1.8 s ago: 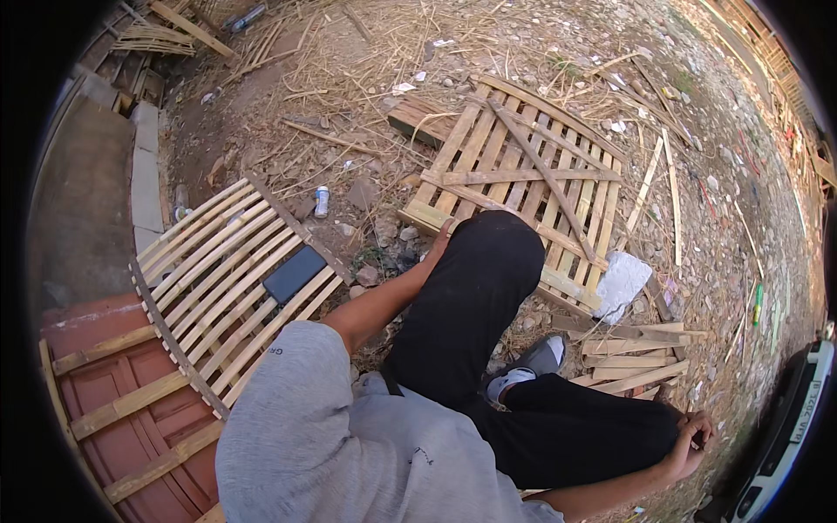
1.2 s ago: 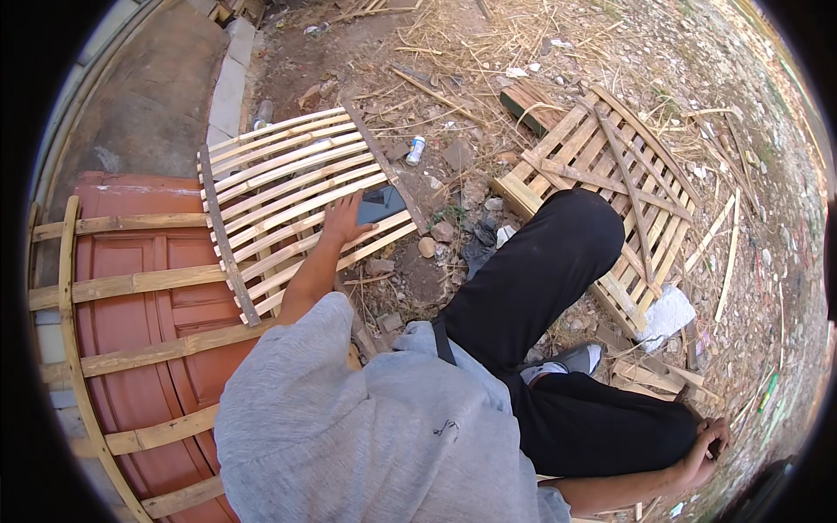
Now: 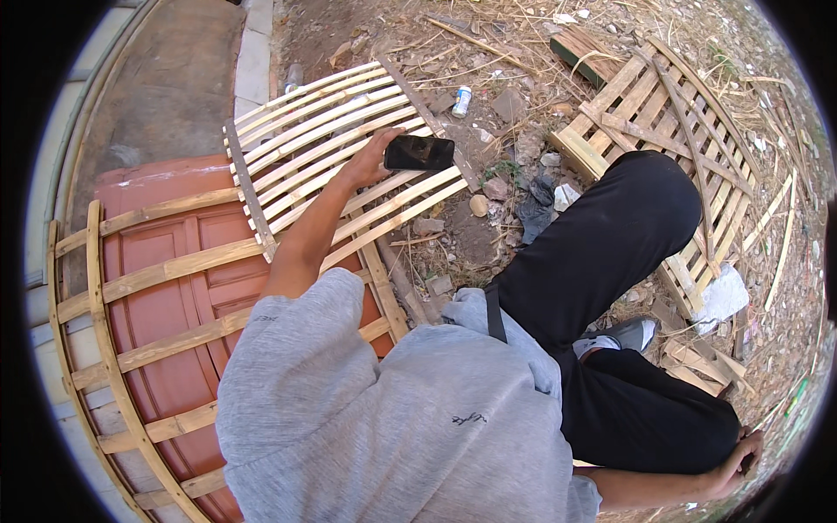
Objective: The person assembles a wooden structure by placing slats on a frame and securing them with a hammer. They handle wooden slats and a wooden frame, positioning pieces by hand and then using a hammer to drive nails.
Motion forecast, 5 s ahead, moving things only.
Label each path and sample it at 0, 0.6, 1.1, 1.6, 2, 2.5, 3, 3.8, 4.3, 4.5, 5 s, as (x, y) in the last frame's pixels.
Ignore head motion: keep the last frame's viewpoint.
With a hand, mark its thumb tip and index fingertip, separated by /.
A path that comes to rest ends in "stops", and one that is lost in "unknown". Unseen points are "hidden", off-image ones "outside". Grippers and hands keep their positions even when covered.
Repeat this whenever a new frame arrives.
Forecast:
left hand: (391, 171)/(403, 128) (392, 172)/(401, 133) (388, 175)/(408, 145) (385, 175)/(410, 153) (385, 173)/(417, 153) (384, 171)/(421, 149) (393, 174)/(413, 148) (406, 184)/(416, 161) (403, 177)/(414, 150) unknown

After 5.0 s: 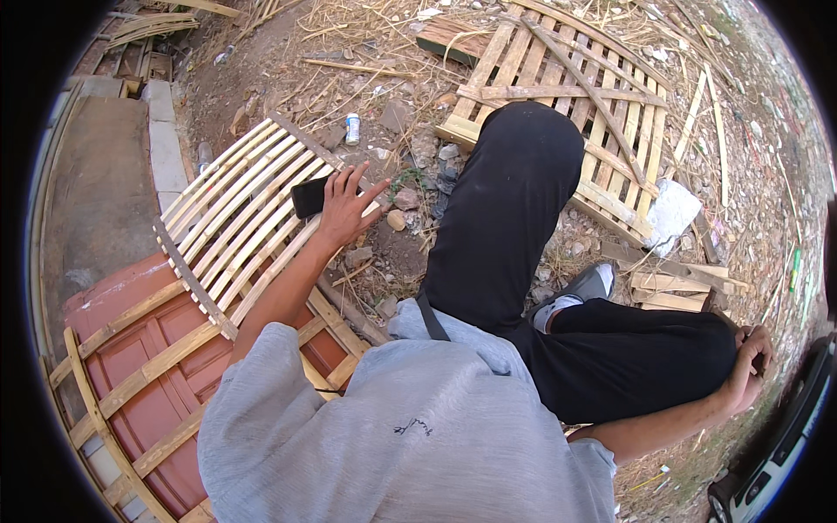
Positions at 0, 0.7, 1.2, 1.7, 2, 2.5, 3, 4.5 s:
hammer with wooden handle: hidden (724, 333) (725, 332) (731, 333) (784, 315) (665, 273) (683, 292) (703, 249)
cross-braced wooden slat panel: (573, 102) (573, 102) (573, 102) (573, 102) (573, 102) (571, 110) (589, 125) (593, 122)
left hand: (381, 207)/(386, 179) (433, 109)/(449, 110) (467, 75)/(469, 58) (508, 168)/(494, 113) (483, 141)/(484, 118) (520, 186)/(547, 157) (553, 200)/(578, 166) (582, 206)/(596, 171)
right hand: (768, 349)/(763, 343) (761, 375)/(757, 363) (761, 374)/(734, 331) (760, 371)/(761, 356) (757, 358)/(762, 328) (658, 307)/(659, 310) (649, 312)/(649, 315) (690, 284)/(692, 291)

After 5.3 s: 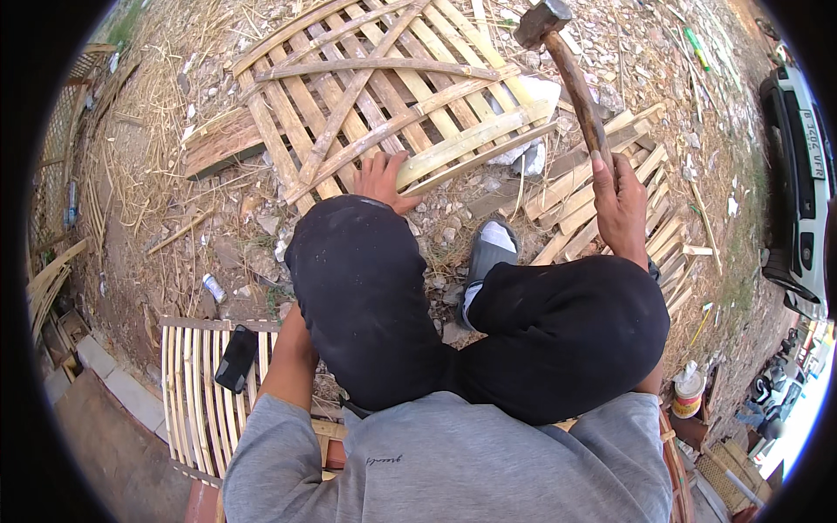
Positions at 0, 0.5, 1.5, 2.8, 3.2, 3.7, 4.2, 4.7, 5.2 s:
hammer with wooden handle: (573, 85) (490, 165) (523, 146) (515, 188) (449, 195) (463, 175) (454, 179) (452, 168) (446, 167)
left hand: (415, 200)/(405, 156) (418, 197)/(399, 152) (419, 194)/(396, 148) (366, 230)/(320, 192) (322, 247)/(290, 224) (299, 257)/(294, 238) (279, 270)/(294, 248) (230, 283)/(261, 243) (149, 371)/(152, 305)
right hand: (592, 162)/(598, 162) (524, 216)/(539, 209) (547, 200)/(559, 199) (529, 243)/(541, 241) (492, 231)/(509, 226) (499, 219)/(511, 210) (496, 221)/(509, 210) (494, 214)/(509, 204) (482, 216)/(497, 209)

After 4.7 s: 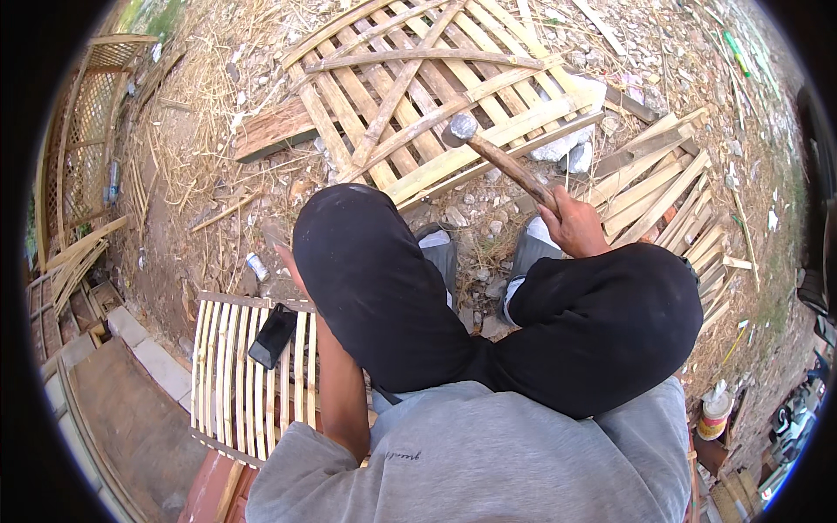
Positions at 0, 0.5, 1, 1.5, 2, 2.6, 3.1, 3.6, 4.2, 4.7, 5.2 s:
hammer with wooden handle: (504, 161) (498, 160) (456, 189) hidden hidden hidden hidden hidden hidden hidden hidden
left hand: (278, 256)/(312, 221) (185, 330)/(197, 267) (215, 333)/(210, 275) (188, 294)/(189, 239) (234, 148)/(239, 103) (229, 130)/(248, 124) (529, 216)/(520, 175) (527, 237)/(532, 198) (473, 180)/(470, 143) (467, 172)/(462, 139) (465, 175)/(455, 133)
right hand: (543, 208)/(558, 199) (532, 210)/(546, 204) (503, 222)/(518, 210) (590, 300)/(595, 291) (596, 328)/(601, 325) (606, 316)/(611, 310) (618, 313)/(621, 305) (716, 349)/(721, 331) (710, 334)/(712, 325) (705, 322)/(707, 319) (697, 324)/(701, 323)

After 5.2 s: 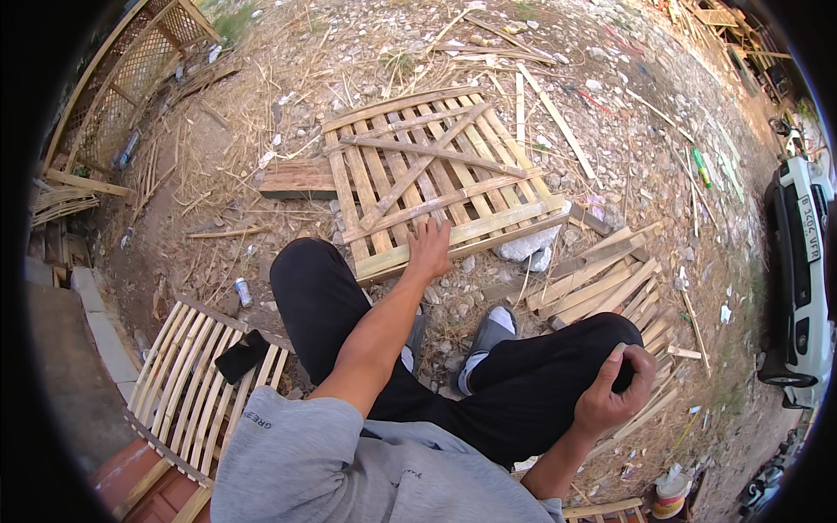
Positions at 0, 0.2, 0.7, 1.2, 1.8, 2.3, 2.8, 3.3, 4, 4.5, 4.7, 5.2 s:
cross-braced wooden slat panel: (438, 177) (445, 168) (428, 63) (397, 78) (334, 83) (175, 215) (154, 254) (174, 236) (163, 235) (147, 261) (147, 282) (174, 313)
left hand: (444, 262)/(444, 226) (453, 244)/(452, 198) (394, 56)/(383, 23) (321, 67)/(309, 49) outside unknown
right hand: (619, 352)/(623, 352) (613, 356)/(619, 356) (605, 361)/(611, 360) (602, 347)/(606, 346) (609, 341)/(611, 338) (609, 329)/(612, 320) (604, 325)/(607, 317) (605, 327)/(609, 317) (599, 320)/(605, 311) (610, 328)/(619, 317) (615, 328)/(623, 318) (616, 323)/(624, 312)

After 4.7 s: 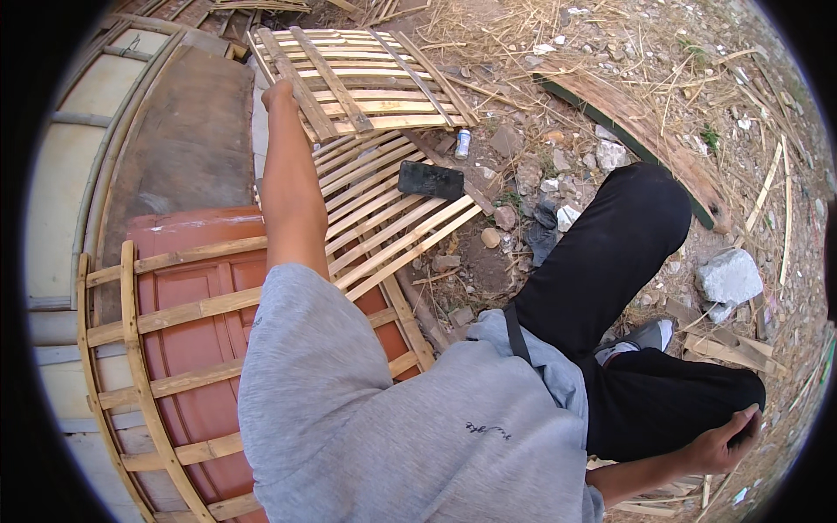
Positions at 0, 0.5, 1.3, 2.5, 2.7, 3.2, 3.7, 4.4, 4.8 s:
black smartphone: (430, 180) (430, 180) (430, 180) (440, 176) (444, 172) (444, 183) (442, 183) (468, 197) hidden
cross-braced wooden slat panel: (360, 81) (369, 122) (368, 139) (375, 136) stops
left hand: (288, 81)/(281, 87) (292, 144)/(290, 141) (290, 163)/(299, 167) (419, 192)/(433, 157) (426, 193)/(429, 158) (431, 206)/(424, 174) (434, 205)/(419, 179) (544, 169)/(548, 156) (592, 88)/(594, 80)
right hand: (752, 409)/(756, 408) (754, 406)/(758, 404) (755, 397)/(762, 395) (747, 418)/(754, 414) (747, 417)/(754, 413) (746, 420)/(752, 418) (749, 417)/(754, 415) (734, 410)/(737, 413) (726, 407)/(732, 414)

